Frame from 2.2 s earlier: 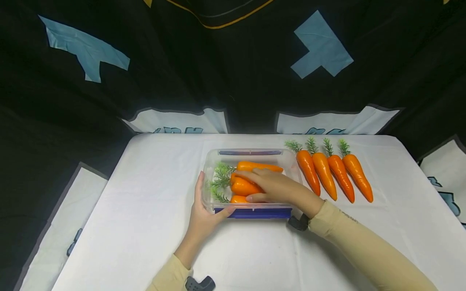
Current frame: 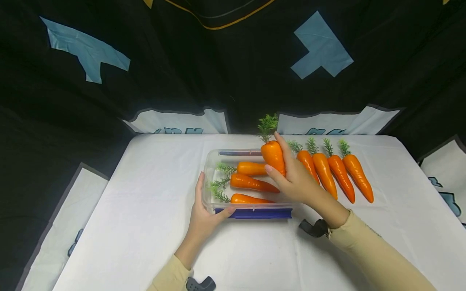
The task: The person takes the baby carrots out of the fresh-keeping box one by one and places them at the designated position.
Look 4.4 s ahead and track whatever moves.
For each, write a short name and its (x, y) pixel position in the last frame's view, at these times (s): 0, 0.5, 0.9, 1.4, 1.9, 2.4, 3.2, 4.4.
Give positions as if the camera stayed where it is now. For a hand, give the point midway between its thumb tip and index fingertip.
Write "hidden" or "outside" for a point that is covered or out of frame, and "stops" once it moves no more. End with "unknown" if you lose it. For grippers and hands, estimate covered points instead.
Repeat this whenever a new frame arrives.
orange carrot with green top: (278, 167) (313, 188) (326, 203) (325, 215) (326, 215) (326, 215) (325, 220) (327, 225)
right hand: (264, 150) (303, 168) (315, 183) (315, 196) (316, 195) (316, 194) (312, 196) (271, 157)

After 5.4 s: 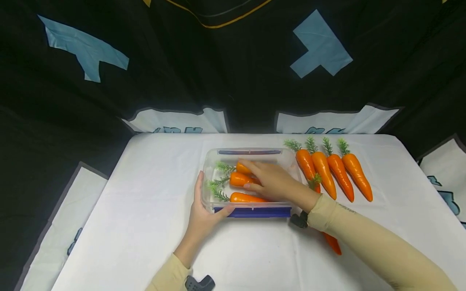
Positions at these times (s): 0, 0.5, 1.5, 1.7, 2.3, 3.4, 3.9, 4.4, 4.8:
orange carrot with green top: (253, 183) (252, 183) (255, 178) (256, 175) (279, 168) (342, 209) (344, 215) stops
right hand: (235, 174) (233, 178) (234, 173) (237, 165) (263, 155) (329, 189) (332, 195) stops

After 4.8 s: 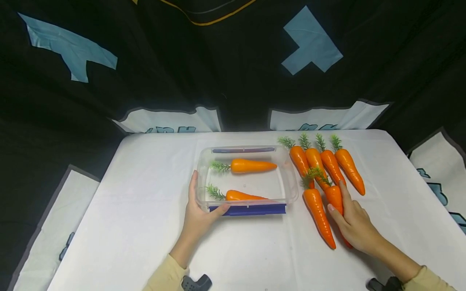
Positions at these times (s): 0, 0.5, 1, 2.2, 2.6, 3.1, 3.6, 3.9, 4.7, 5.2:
orange carrot with green top: (246, 196) (246, 196) (246, 196) (246, 196) (246, 196) (246, 196) (248, 193) (249, 186) (267, 170) (318, 182)
right hand: (327, 191) (325, 192) (321, 193) (241, 171) (234, 185) (232, 190) (231, 190) (233, 185) (246, 159) (302, 165)

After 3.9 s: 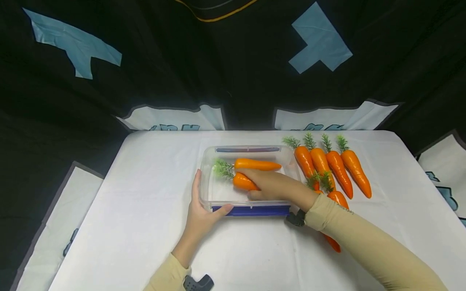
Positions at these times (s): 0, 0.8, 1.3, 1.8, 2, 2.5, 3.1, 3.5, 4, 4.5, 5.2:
orange carrot with green top: (253, 186) (272, 171) (324, 184) (359, 203) (363, 209) (365, 214) (363, 217) (363, 218) (363, 220) (364, 222) (370, 221)
right hand: (237, 185) (251, 160) (307, 167) (342, 183) (348, 188) (350, 193) (351, 193) (350, 193) (348, 196) (348, 198) (316, 161)

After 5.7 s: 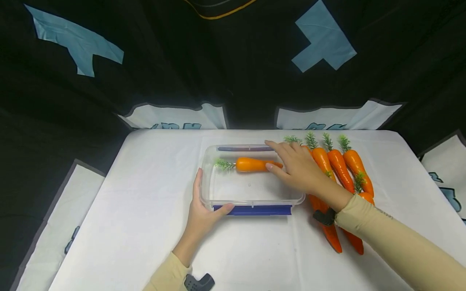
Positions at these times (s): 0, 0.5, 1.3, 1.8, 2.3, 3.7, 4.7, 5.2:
orange carrot with green top: (258, 165) (258, 165) (258, 170) (259, 173) (259, 173) (345, 186) (392, 216) (391, 216)
right hand: (260, 154) (245, 161) (239, 169) (239, 170) (239, 170) (330, 168) (380, 195) (379, 194)

